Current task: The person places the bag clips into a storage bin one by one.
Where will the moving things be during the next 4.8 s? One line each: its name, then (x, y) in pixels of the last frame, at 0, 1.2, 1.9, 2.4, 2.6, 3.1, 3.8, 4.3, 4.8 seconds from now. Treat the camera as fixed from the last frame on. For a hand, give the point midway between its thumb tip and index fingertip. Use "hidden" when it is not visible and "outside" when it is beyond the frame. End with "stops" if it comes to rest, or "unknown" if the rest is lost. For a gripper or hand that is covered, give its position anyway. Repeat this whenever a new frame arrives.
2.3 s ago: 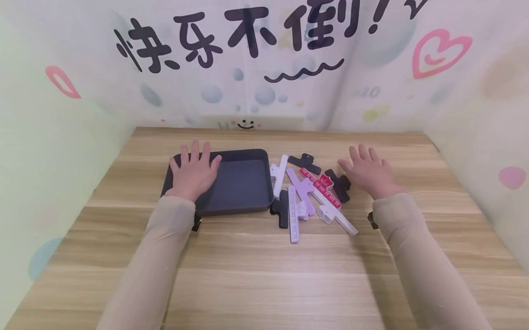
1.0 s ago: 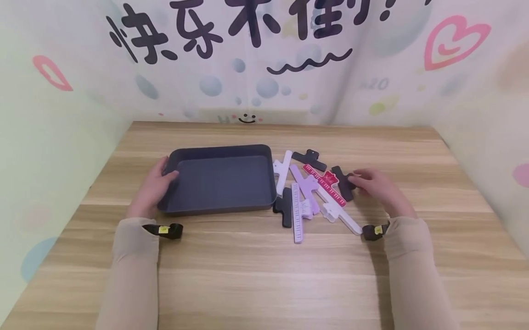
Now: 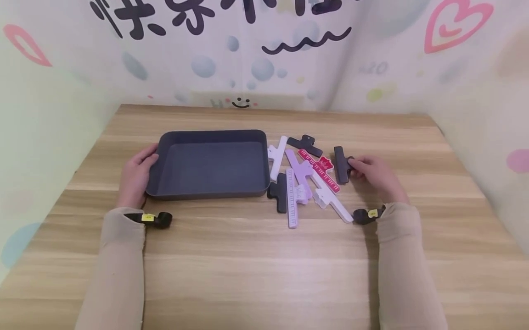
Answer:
black bag clip: (342, 165) (306, 144) (268, 157) (259, 165) (259, 166) (254, 167) (255, 170) stops
right hand: (347, 164) (313, 145) (277, 159) (268, 167) (266, 169) (263, 170) stops

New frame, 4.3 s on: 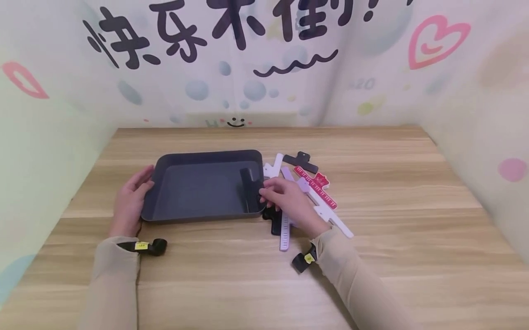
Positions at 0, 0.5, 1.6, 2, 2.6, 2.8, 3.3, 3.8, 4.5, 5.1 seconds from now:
right hand: (259, 189) (259, 189) (259, 195) (258, 195) (258, 195) (257, 195) (257, 196) (257, 196) (282, 181) (295, 176)

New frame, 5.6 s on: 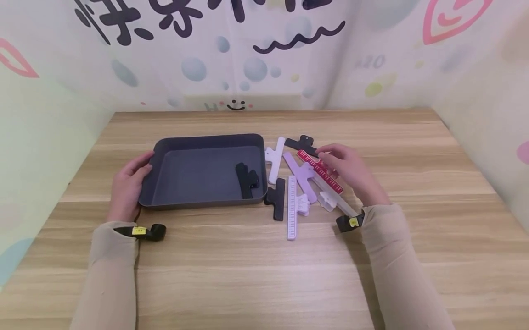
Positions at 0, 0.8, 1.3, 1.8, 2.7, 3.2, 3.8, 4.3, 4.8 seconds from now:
right hand: (317, 154) (326, 159) (326, 161) (326, 163) (327, 162) (329, 160) (332, 158) (328, 159) (327, 157)

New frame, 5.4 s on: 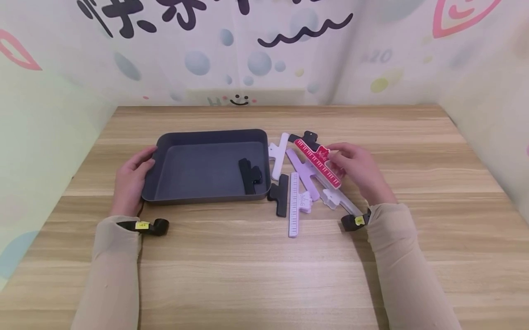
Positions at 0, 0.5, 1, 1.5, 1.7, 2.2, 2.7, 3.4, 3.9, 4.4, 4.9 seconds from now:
red piano-pattern clip: (318, 163) (317, 164) (313, 162) (304, 163) (300, 162) (292, 159) (281, 157) (269, 157) (263, 163) (257, 168) (256, 170)
right hand: (326, 152) (323, 151) (319, 153) (310, 153) (306, 153) (299, 151) (288, 149) (275, 148) (268, 152) (260, 159) (257, 161)

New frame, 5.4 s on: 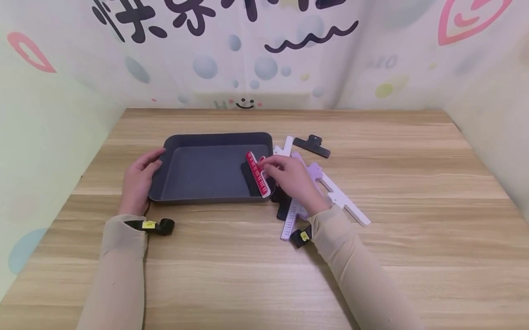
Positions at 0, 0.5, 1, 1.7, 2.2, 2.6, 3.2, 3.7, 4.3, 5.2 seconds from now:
red piano-pattern clip: (259, 173) (256, 172) (253, 167) (253, 168) (253, 169) (253, 169) (251, 168) (246, 170) (244, 170) (241, 172)
right hand: (261, 165) (260, 167) (255, 171) (253, 174) (254, 173) (253, 172) (250, 173) stops

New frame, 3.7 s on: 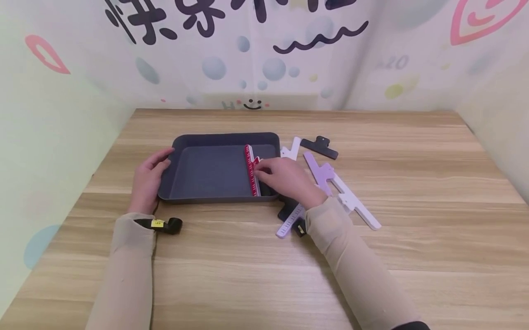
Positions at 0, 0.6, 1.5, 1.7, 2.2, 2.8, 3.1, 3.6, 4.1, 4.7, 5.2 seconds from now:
right hand: (254, 174) (253, 176) (254, 175) (254, 174) (262, 164) (289, 148) (301, 150) (318, 154) (324, 159) (326, 167) (325, 168)

